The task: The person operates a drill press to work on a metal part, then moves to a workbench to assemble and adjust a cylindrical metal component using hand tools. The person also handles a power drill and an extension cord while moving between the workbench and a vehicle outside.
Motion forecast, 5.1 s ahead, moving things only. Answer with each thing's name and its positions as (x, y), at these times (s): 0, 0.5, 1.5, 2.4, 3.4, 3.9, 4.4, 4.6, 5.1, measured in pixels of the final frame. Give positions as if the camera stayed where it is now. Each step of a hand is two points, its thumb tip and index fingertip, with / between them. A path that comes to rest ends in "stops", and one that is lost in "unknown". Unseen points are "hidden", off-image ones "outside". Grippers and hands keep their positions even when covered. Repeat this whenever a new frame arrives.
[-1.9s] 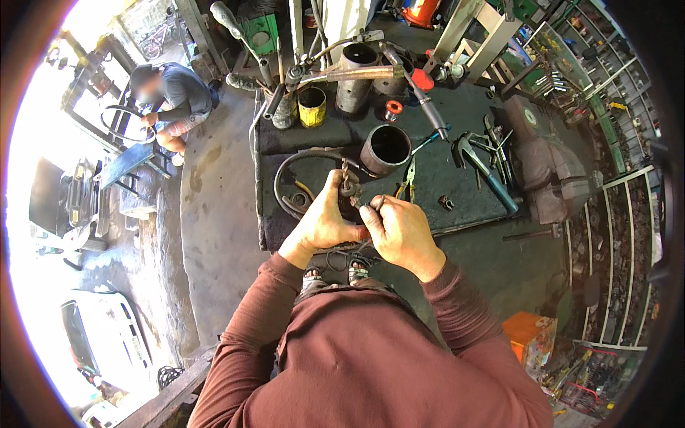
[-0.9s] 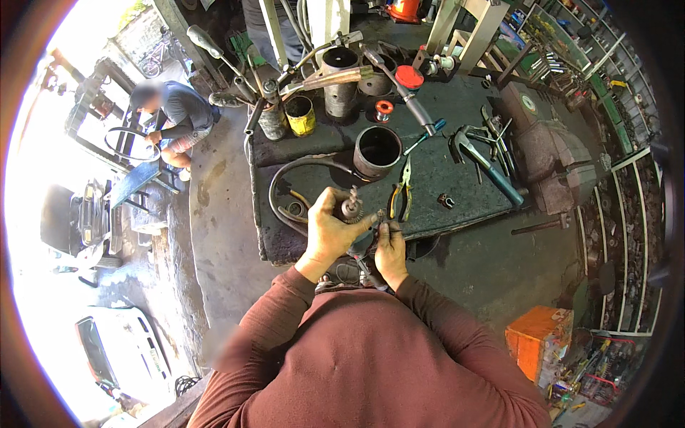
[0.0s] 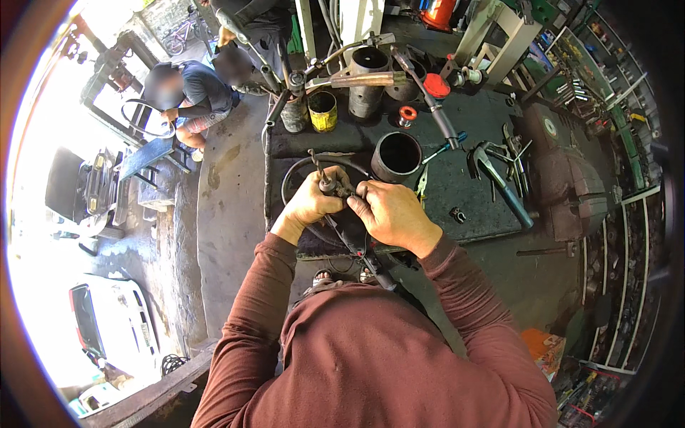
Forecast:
grey corded power drill: (345, 223) (353, 224) (355, 231) (371, 229) (386, 241) (363, 228) (348, 219) (351, 224) (339, 229)
drill chuck key: (349, 192) (359, 186) (374, 185) (392, 182) (426, 206) (401, 211) (366, 184) (358, 182) (343, 199)
left hand: (340, 205)/(344, 189) (360, 199)/(360, 179) (373, 190)/(363, 171) (389, 183)/(376, 180) (422, 199)/(408, 191) (400, 198)/(372, 166) (343, 183)/(341, 167) (344, 189)/(340, 175) (302, 189)/(332, 175)
right hand: (352, 202)/(364, 202) (353, 196)/(372, 200) (371, 184)/(380, 198) (402, 167)/(393, 176) (447, 187)/(421, 199) (427, 193)/(410, 210) (377, 178)/(371, 185) (373, 174)/(365, 182) (353, 187)/(348, 199)

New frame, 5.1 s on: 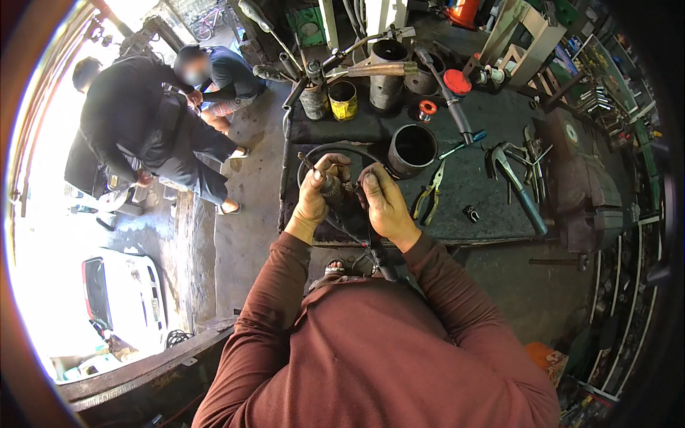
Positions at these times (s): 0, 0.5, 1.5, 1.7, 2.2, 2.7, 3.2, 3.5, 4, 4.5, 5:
grey corded power drill: (350, 216) (353, 209) (390, 232) (391, 231) (393, 235) (394, 231) (372, 213) (366, 215) stops
drill chuck key: (355, 187) (359, 173) (422, 190) (432, 190) (423, 187) (414, 184) (406, 181) (382, 182) (380, 179) (372, 181) (376, 175)
left hand: (316, 174)/(348, 163) (345, 166)/(358, 160) (414, 189)/(402, 177) (422, 192)/(409, 181) (430, 201)/(418, 189) (432, 196)/(421, 185) (392, 181)/(375, 158) (371, 193)/(368, 165) (359, 194)/(369, 168) (349, 190)/(370, 162) (370, 189)/(374, 165)
right hand: (365, 176)/(361, 188) (358, 175)/(363, 175) (436, 182)/(427, 194) (450, 185)/(435, 199) (457, 188)/(439, 198) (465, 186)/(442, 190) (432, 170)/(417, 184) (402, 177)/(387, 190) (402, 169)/(387, 185) (395, 168)/(379, 186) (385, 163)/(382, 174)

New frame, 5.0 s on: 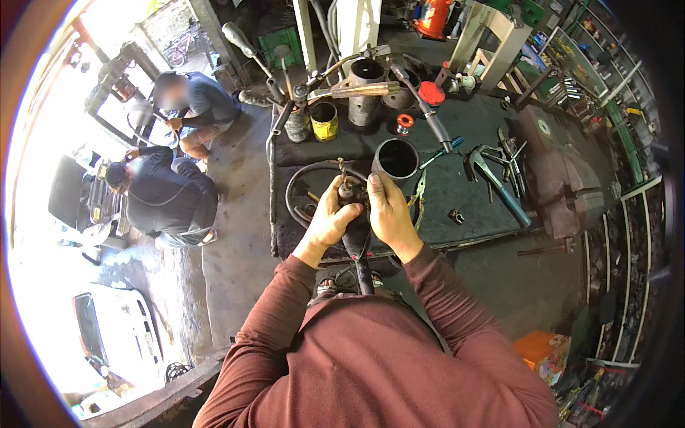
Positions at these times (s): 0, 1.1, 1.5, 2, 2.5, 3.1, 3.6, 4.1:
grey corded power drill: (355, 231) (359, 223) (356, 227) (356, 228) (358, 229) (358, 230) (369, 232) (369, 233)
small thin metal rod: hidden hidden (477, 180) (464, 177) (427, 196) (378, 173) hidden hidden
left hand: (358, 205)/(358, 182) (367, 184)/(358, 189) (366, 181)/(359, 187) (360, 182)/(354, 187) (365, 180)/(359, 186) (368, 185)/(364, 189) (387, 187)/(380, 192) (388, 192)/(380, 193)
right hand: (371, 179)/(367, 189) (443, 189)/(449, 189) (475, 181)/(486, 172) (463, 174)/(469, 176) (426, 197)/(433, 197) (382, 174)/(376, 179) (401, 172)/(394, 188) (401, 174)/(394, 189)

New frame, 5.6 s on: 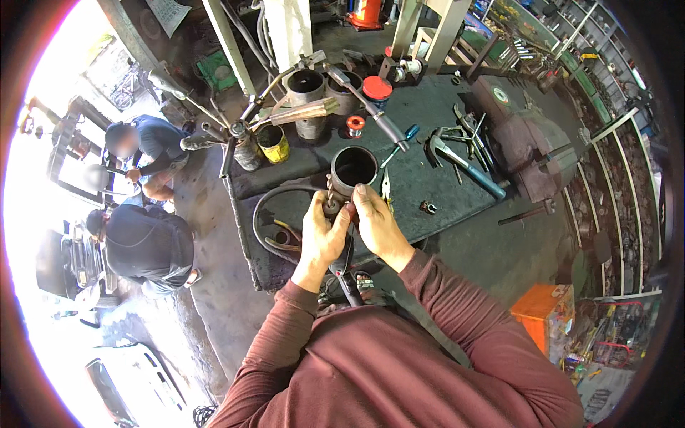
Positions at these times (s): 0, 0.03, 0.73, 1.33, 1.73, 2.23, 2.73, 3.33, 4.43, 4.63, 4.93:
grey corded power drill: (339, 248) (339, 248) (331, 244) (330, 247) (331, 249) (328, 252) (328, 251) (325, 252) (326, 244) (333, 241) (334, 238)
small thin metal rod: (353, 201) (352, 201) (360, 187) (345, 204) (344, 209) hidden hidden hidden hidden hidden hidden
left hand: (348, 207)/(338, 199) (346, 207)/(337, 202) (334, 224)/(334, 195) (327, 225)/(329, 196) (329, 225)/(329, 192) (338, 217)/(335, 191) (341, 200)/(338, 193) (319, 208)/(319, 208) (324, 214)/(315, 198) (349, 241)/(322, 209) (353, 237)/(322, 204)
right hand: (360, 186)/(348, 196) (360, 189)/(348, 199) (349, 202)/(351, 201) (351, 223)/(342, 219) (350, 223)/(339, 214) (341, 238)/(339, 207) (338, 243)/(333, 197) (324, 234)/(329, 222) (329, 256)/(325, 220) (342, 237)/(350, 213) (342, 230)/(351, 203)

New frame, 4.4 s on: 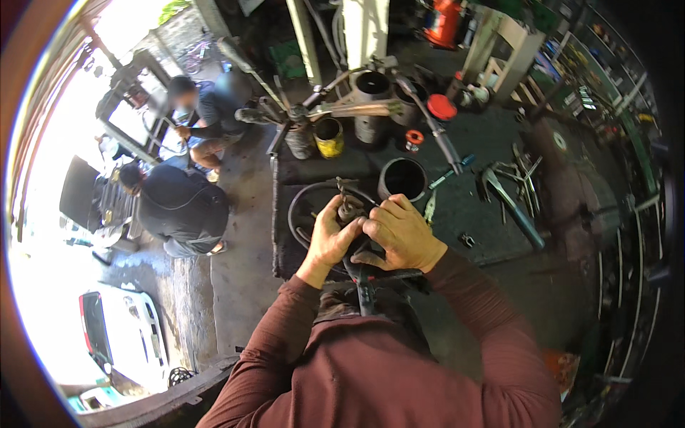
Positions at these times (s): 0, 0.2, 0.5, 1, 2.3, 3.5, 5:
grey corded power drill: (356, 251) (365, 251) (366, 249) (250, 277) (120, 388) (222, 381) (193, 371)
curved black rubber hose: (299, 194) (299, 194) (299, 194) (299, 194) (299, 194) (299, 194) (226, 288)
left hand: (364, 221)/(359, 203) (381, 255)/(362, 216) (385, 252)/(364, 212) (210, 281)/(217, 251) (97, 379)/(100, 359) (186, 373)/(194, 359) (177, 379)/(184, 360)
right hand: (356, 263)/(363, 226) (375, 248)/(390, 226) (377, 241)/(393, 217) (386, 254)/(388, 247) (234, 352)/(225, 337) (245, 359)/(228, 350) (229, 295)/(233, 295)

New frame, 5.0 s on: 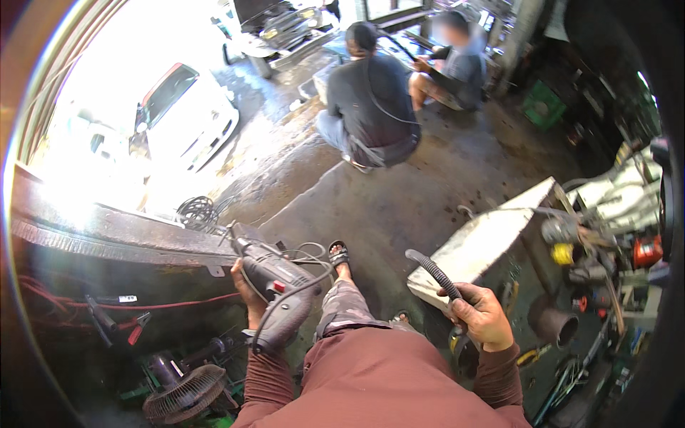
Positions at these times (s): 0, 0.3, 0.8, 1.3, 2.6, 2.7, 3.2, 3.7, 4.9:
grey corded power drill: (273, 278) (254, 233) (212, 187) (195, 150) (240, 87) (245, 83) (265, 60) (291, 41) (314, 12)
curved black rubber hose: (449, 289) (367, 219) (280, 100) (280, 44) (304, 58) (304, 60) (310, 48) (325, 43) (373, 30)
left hand: (244, 269)/(271, 257) (222, 218)/(248, 209) (181, 182)/(200, 173) (174, 149)/(187, 149) (230, 80)/(233, 84) (235, 77)/(238, 80) (257, 55)/(263, 57) (286, 36)/(291, 38) (316, 11)/(310, 11)
right hand: (451, 302)/(441, 294) (368, 229)/(369, 232) (280, 104)/(280, 112) (279, 43)/(278, 51) (300, 60)/(303, 63) (302, 61)/(304, 65) (309, 48)/(310, 52) (324, 43)/(326, 46) (371, 31)/(373, 33)

